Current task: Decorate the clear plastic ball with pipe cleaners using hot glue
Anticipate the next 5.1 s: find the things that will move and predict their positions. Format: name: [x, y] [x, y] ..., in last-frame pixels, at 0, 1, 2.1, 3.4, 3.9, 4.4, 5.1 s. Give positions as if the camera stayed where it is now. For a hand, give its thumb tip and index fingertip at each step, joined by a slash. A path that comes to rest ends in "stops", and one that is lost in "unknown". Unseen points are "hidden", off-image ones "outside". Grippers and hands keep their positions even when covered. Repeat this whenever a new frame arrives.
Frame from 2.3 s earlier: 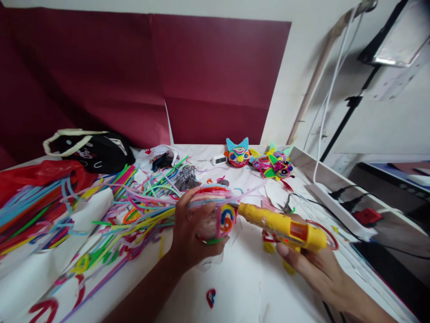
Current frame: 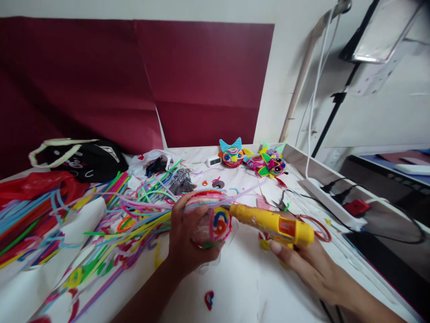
light purple pipe cleaner: [228, 200] [219, 192] [220, 193] [220, 191] [222, 194] [220, 192] [217, 189]
left hand: [219, 234]/[209, 210] [215, 232]/[197, 203] [214, 234]/[197, 201] [213, 232]/[196, 200] [216, 236]/[200, 202] [214, 235]/[197, 201] [209, 231]/[193, 198]

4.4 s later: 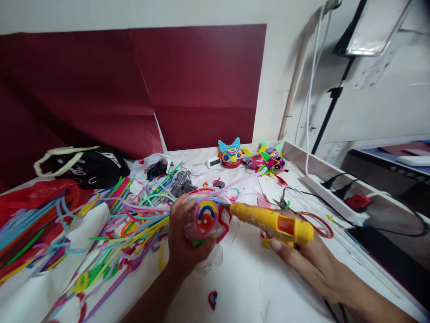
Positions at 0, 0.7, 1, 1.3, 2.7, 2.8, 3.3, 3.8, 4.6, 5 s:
clear plastic ball decorated with pipe cleaners: [206, 218] [207, 217] [203, 214] [187, 205] [224, 227] [225, 228] [226, 228] [227, 230] [226, 231] [224, 228]
yellow hot glue gun: [272, 223] [273, 226] [274, 233] [247, 243] [244, 267] stops
light purple pipe cleaner: [218, 193] [216, 190] [209, 186] [187, 177] [239, 212] [239, 212] [241, 213] [242, 214] [238, 215] [237, 213]
left hand: [214, 235]/[196, 203] [209, 232]/[192, 200] [197, 226]/[185, 197] [180, 213]/[168, 190] [229, 247]/[219, 211] [229, 248]/[219, 211] [230, 246]/[219, 211] [233, 249]/[221, 214] [232, 248]/[227, 216] [232, 245]/[225, 214]
right hand: [272, 242]/[264, 227] [271, 244]/[261, 228] [271, 246]/[262, 226] [261, 251]/[248, 238] [263, 232]/[250, 221] [263, 233]/[249, 223] [262, 234]/[246, 227] [261, 241]/[246, 231] [253, 231]/[242, 229] [253, 231]/[240, 225]

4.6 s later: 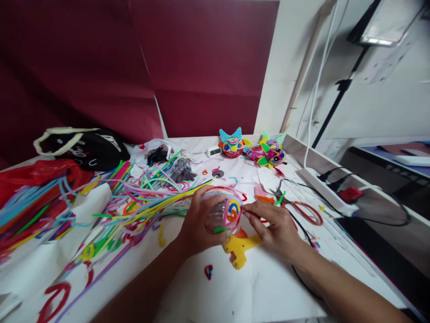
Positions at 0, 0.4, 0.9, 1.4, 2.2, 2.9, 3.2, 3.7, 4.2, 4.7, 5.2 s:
clear plastic ball decorated with pipe cleaners: [222, 213] [221, 210] [221, 210] [222, 212] [224, 212] [222, 212] [223, 212] [221, 211] [225, 209] [233, 208] [230, 212]
light purple pipe cleaner: [235, 199] [234, 197] [234, 197] [235, 197] [233, 193] [230, 192] [228, 191] [227, 190] [233, 189] [241, 187] [237, 192]
left hand: [228, 228]/[225, 199] [227, 226]/[223, 197] [227, 226]/[222, 196] [229, 226]/[224, 197] [230, 234]/[218, 186] [221, 221]/[214, 183] [203, 197]/[208, 180] [216, 206]/[213, 183] [223, 194]/[218, 186] [230, 195]/[226, 184] [226, 200]/[223, 188]
right hand: [248, 214]/[238, 212] [248, 213]/[237, 208] [249, 217]/[237, 207] [251, 216]/[240, 211] [251, 214]/[240, 209] [252, 214]/[240, 209] [251, 212]/[240, 209] [248, 212]/[236, 206] [250, 211]/[236, 201] [251, 204]/[241, 197] [247, 209]/[236, 201]

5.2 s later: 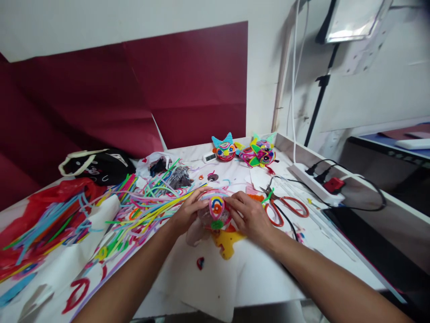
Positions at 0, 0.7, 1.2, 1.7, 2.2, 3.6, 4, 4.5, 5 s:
clear plastic ball decorated with pipe cleaners: [216, 211] [213, 215] [213, 214] [196, 201] [187, 204] stops
red-handled scissors: [275, 201] [275, 201] [275, 201] [275, 201] [275, 201] [290, 175] [275, 184] [219, 218] [216, 217]
light purple pipe cleaner: [221, 193] [219, 195] [218, 195] [198, 181] [187, 181] [188, 183] [189, 186] [191, 188] [193, 192]
left hand: [210, 200]/[212, 190] [223, 200]/[222, 190] [219, 201]/[218, 196] [194, 190]/[195, 185] [179, 192]/[181, 189] [181, 195]/[183, 186] [180, 196]/[182, 187] [182, 199]/[182, 188] [184, 201]/[184, 190]
right hand: [230, 207]/[220, 201] [228, 210]/[218, 203] [229, 209]/[220, 206] [239, 199]/[235, 204] [244, 238]/[237, 230] [290, 181]/[290, 167] [260, 180]/[267, 175] [217, 220]/[218, 211] [216, 219]/[217, 208]

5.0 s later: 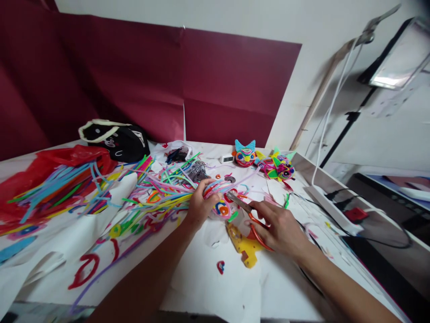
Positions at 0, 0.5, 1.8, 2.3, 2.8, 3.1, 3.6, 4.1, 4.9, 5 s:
red-handled scissors: [252, 217] [252, 218] [252, 219] [249, 217] [248, 218] [256, 208] [266, 220] [269, 227] stops
light purple pipe cleaner: [227, 188] [228, 188] [229, 190] [228, 189] [224, 188] [223, 188] [225, 192] [226, 194] [224, 199] [224, 199]
left hand: [220, 194]/[216, 183] [221, 195]/[218, 184] [221, 195]/[220, 186] [219, 193]/[217, 187] [218, 193]/[216, 186] [218, 193]/[217, 185] [218, 197]/[221, 184] [221, 202]/[220, 183] stops
right hand: [250, 220]/[248, 209] [250, 220]/[248, 209] [252, 219]/[246, 205] [248, 212]/[245, 203] [245, 214]/[242, 204] [247, 207]/[247, 210] [262, 222]/[256, 214] [243, 202]/[243, 191] [233, 205]/[232, 191] [233, 204]/[232, 191]

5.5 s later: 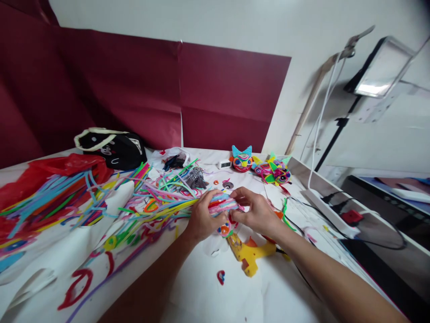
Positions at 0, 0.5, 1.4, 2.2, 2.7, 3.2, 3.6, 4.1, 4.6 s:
light purple pipe cleaner: [224, 207] [224, 208] [222, 207] [223, 204] [218, 192] [226, 197] [228, 199] stops
left hand: [222, 213]/[222, 193] [221, 214]/[223, 195] [220, 214]/[221, 195] [221, 211]/[222, 195] [209, 196]/[216, 189] [215, 200]/[221, 206] [220, 203]/[226, 207] [219, 203]/[228, 205] [219, 204]/[225, 203]
right hand: [233, 214]/[231, 200] [234, 214]/[232, 203] [234, 212]/[230, 204] [231, 211]/[230, 204] [236, 227]/[236, 193] [233, 237]/[235, 201] stops

